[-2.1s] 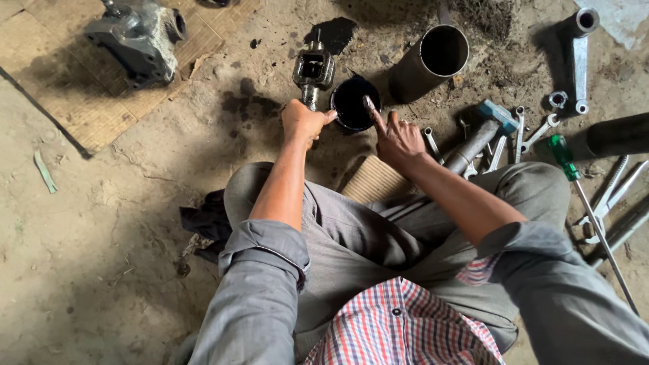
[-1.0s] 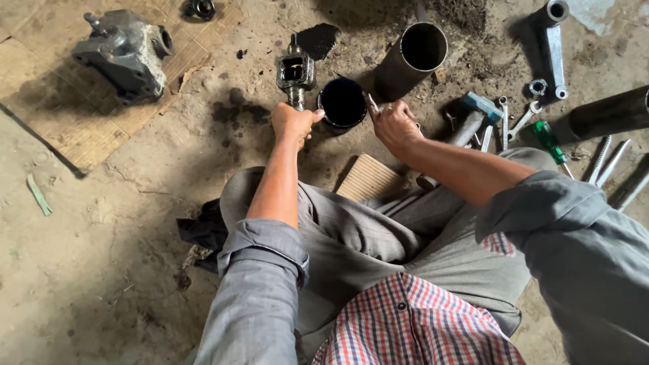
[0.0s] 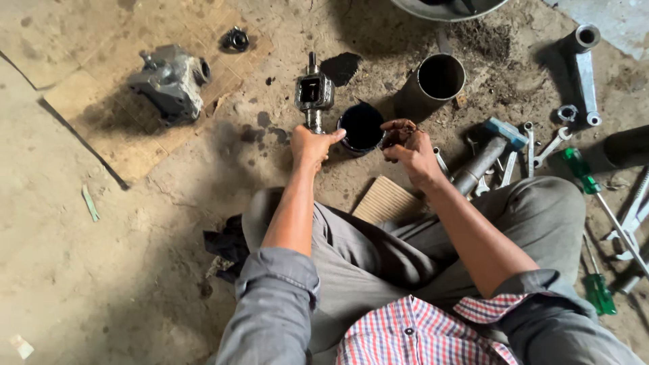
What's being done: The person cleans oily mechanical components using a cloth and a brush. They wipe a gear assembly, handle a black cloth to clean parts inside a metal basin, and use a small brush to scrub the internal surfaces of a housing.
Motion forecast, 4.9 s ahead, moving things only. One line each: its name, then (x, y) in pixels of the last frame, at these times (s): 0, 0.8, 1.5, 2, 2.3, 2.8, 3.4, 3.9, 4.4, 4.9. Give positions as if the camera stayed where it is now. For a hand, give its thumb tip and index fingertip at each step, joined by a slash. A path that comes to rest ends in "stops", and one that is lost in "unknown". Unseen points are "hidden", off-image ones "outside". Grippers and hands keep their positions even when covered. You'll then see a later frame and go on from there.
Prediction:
oily steel gear shaft: (313, 95) (329, 76) (343, 90) (336, 49) (323, 50) (341, 64) (333, 62) (347, 62) (333, 66) (311, 54)
left hand: (343, 135)/(323, 147) (301, 108)/(339, 122) (314, 123)/(345, 137) (354, 105)/(339, 78) (352, 92)/(339, 83) (358, 121)/(332, 111) (344, 116)/(332, 117) (340, 107)/(334, 120) (346, 108)/(329, 115) (331, 103)/(319, 112)
right hand: (388, 151)/(385, 130) (374, 134)/(368, 97) (357, 27)/(357, 31) outside outside (364, 1)/outside (358, 122)/(362, 102) (353, 117)/(361, 116) (317, 156)/(315, 151) (334, 149)/(323, 130)

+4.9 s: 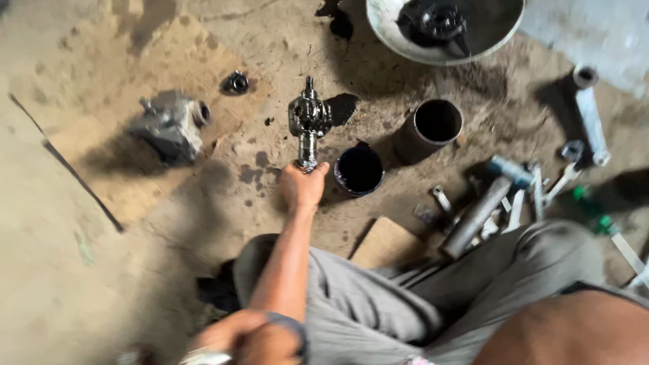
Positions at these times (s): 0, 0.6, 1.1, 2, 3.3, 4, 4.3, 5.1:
oily steel gear shaft: (308, 120) (304, 122) (280, 121) (276, 119) (285, 127) (287, 127) (283, 123) (275, 120)
small blue oil cup: (359, 170) (359, 170) (351, 174) (293, 116) stops
left hand: (326, 163)/(315, 171) (320, 168)/(310, 175) (303, 164)/(293, 172) (303, 163)/(295, 170) (309, 169)/(299, 178) (309, 171)/(297, 176) (306, 168)/(298, 174) (303, 162)/(295, 168)
right hand: (314, 228)/(305, 209) (384, 164)/(393, 141) (374, 178)/(374, 184) (323, 150)/(322, 151) (345, 193)/(355, 169) (352, 189)/(370, 160) (351, 165)/(367, 140) (321, 137)/(318, 129)

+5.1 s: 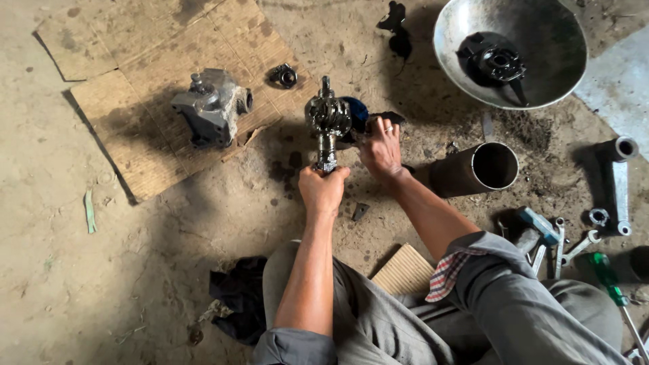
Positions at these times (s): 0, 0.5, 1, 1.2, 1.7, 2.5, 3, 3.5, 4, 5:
oily steel gear shaft: (327, 120) (320, 120) (328, 122) (327, 124) (324, 120) (327, 122) (327, 119) (347, 122) (349, 128) (350, 141)
short wide steel pipe: (477, 169) (477, 169) (477, 169) (477, 169) (477, 169) (477, 169) (477, 169) (474, 163) (467, 168) (572, 173)
left hand: (346, 168)/(336, 173) (341, 167)/(334, 168) (344, 171)/(335, 175) (343, 172)/(328, 176) (343, 168)/(334, 174) (344, 168)/(336, 172) (342, 166)/(330, 169) (349, 174)/(338, 178) (351, 178)/(337, 178) (352, 188)/(344, 189)
right hand: (359, 145)/(358, 136) (359, 183)/(370, 154) (391, 198)/(390, 170) (391, 189)/(390, 166) (365, 159)/(368, 125) (364, 172)/(374, 148) (492, 156)/(517, 144) (486, 152)/(506, 141) (492, 162)/(499, 160) (619, 148)/(646, 148)

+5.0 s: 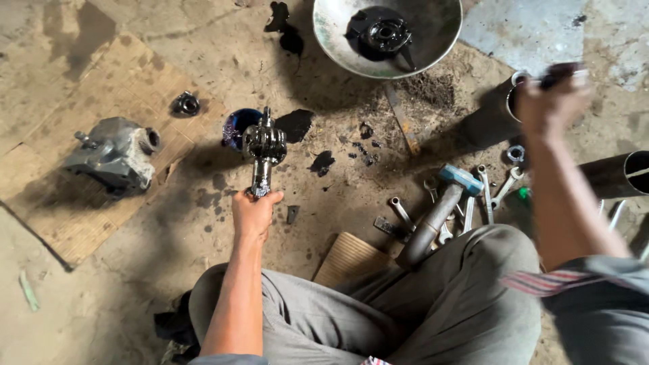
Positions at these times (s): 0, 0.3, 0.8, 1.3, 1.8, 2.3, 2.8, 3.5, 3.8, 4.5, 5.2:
oily steel gear shaft: (264, 148) (264, 137) (262, 137) (260, 138) (279, 151) (301, 154) (305, 153) (320, 160) (323, 159) (297, 200) (297, 200)
short wide steel pipe: (497, 114) (512, 106) (512, 106) (512, 106) (512, 106) (512, 106) (512, 106) (512, 106) (512, 106) hidden hidden
wide metal basin: (386, 27) (386, 27) (383, 25) (366, 94) (346, 152) (336, 167) (331, 170) stops
round black oily housing cover: (386, 34) (386, 34) (386, 34) (386, 34) (386, 34) (386, 34) (339, 174) (357, 177) (357, 180) (331, 221) (331, 221)
black cloth: (175, 326) (175, 326) (175, 326) (175, 326) (175, 326) (175, 326) (175, 326) (175, 326) (175, 326) (175, 326) (210, 322)
left hand: (281, 192)/(273, 195) (281, 187)/(270, 190) (280, 184)/(273, 190) (277, 187)/(268, 196) (289, 191)/(276, 192) (295, 181)/(282, 178) (298, 177)/(287, 174) (304, 191)/(290, 174) (305, 190)/(294, 173) (100, 286)/(73, 289) (192, 353)/(180, 364)
right hand: (529, 77)/(552, 70) (395, 75)/(394, 80) (396, 76)/(396, 79) (391, 155)/(392, 154) (374, 210)/(376, 210) (366, 232)/(367, 227) (338, 205)/(352, 152) (364, 199)/(379, 152) (373, 182)/(384, 150) (391, 152)/(397, 138) (397, 147)/(402, 134)

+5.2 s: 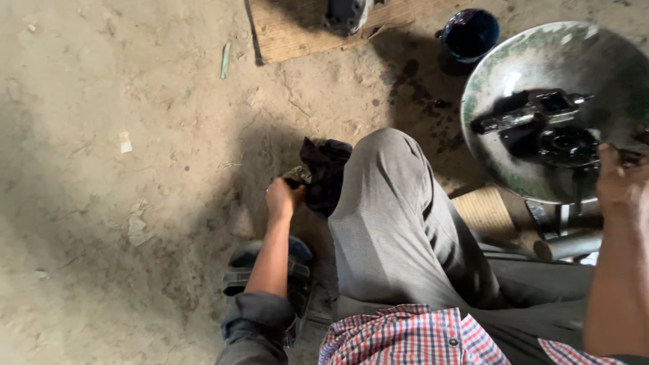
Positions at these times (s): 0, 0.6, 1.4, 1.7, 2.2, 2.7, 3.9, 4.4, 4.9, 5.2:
black cloth: (322, 174) (248, 138) (270, 145) (274, 137) (218, 101) (265, 148) (307, 134) (286, 124) (319, 123) (260, 154)
left hand: (303, 183)/(288, 185) (200, 71)/(170, 56) (240, 110)/(229, 101) (236, 124)/(214, 109) (120, 57)/(103, 47) (207, 58)/(188, 54) (142, 65)/(206, 22) (233, 126)/(261, 87) (281, 166)/(287, 130) (231, 140)/(252, 116)
right hand: (609, 151)/(622, 144) (581, 20)/(602, 15) (280, 107)/(273, 78) (289, 73)/(287, 49) (263, 31)/(261, 15) (255, 133)/(268, 97) (318, 121)/(307, 108) (280, 145)/(275, 129) (313, 121)/(305, 115) (271, 147)/(260, 126)

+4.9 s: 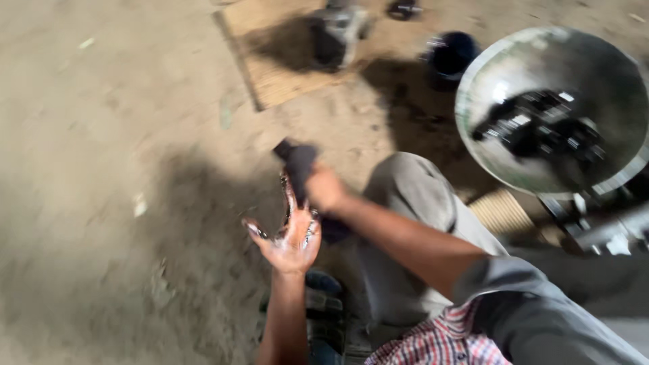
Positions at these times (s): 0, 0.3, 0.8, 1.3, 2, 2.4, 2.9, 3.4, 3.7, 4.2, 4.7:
black cloth: (301, 167) (250, 208) (262, 204) (285, 174) (290, 188) (246, 195) (292, 196) (291, 212) (292, 205) (292, 209) (274, 203)
left hand: (272, 221)/(271, 183) (220, 202)/(237, 173) (231, 195)/(230, 173) (277, 192)/(265, 156) (274, 166)/(256, 150) (235, 155)/(245, 142) (263, 192)/(267, 163) (240, 200)/(261, 162) (277, 170)/(232, 155) (265, 186)/(231, 169) (292, 222)/(282, 196)
right hand: (295, 168)/(286, 163) (260, 200)/(246, 182) (258, 206)/(250, 192) (277, 179)/(276, 177) (280, 161)/(259, 171) (275, 176)/(266, 182) (281, 174)/(281, 171) (277, 182)/(275, 177) (286, 170)/(268, 176) (275, 188)/(269, 191) (267, 194)/(268, 187)

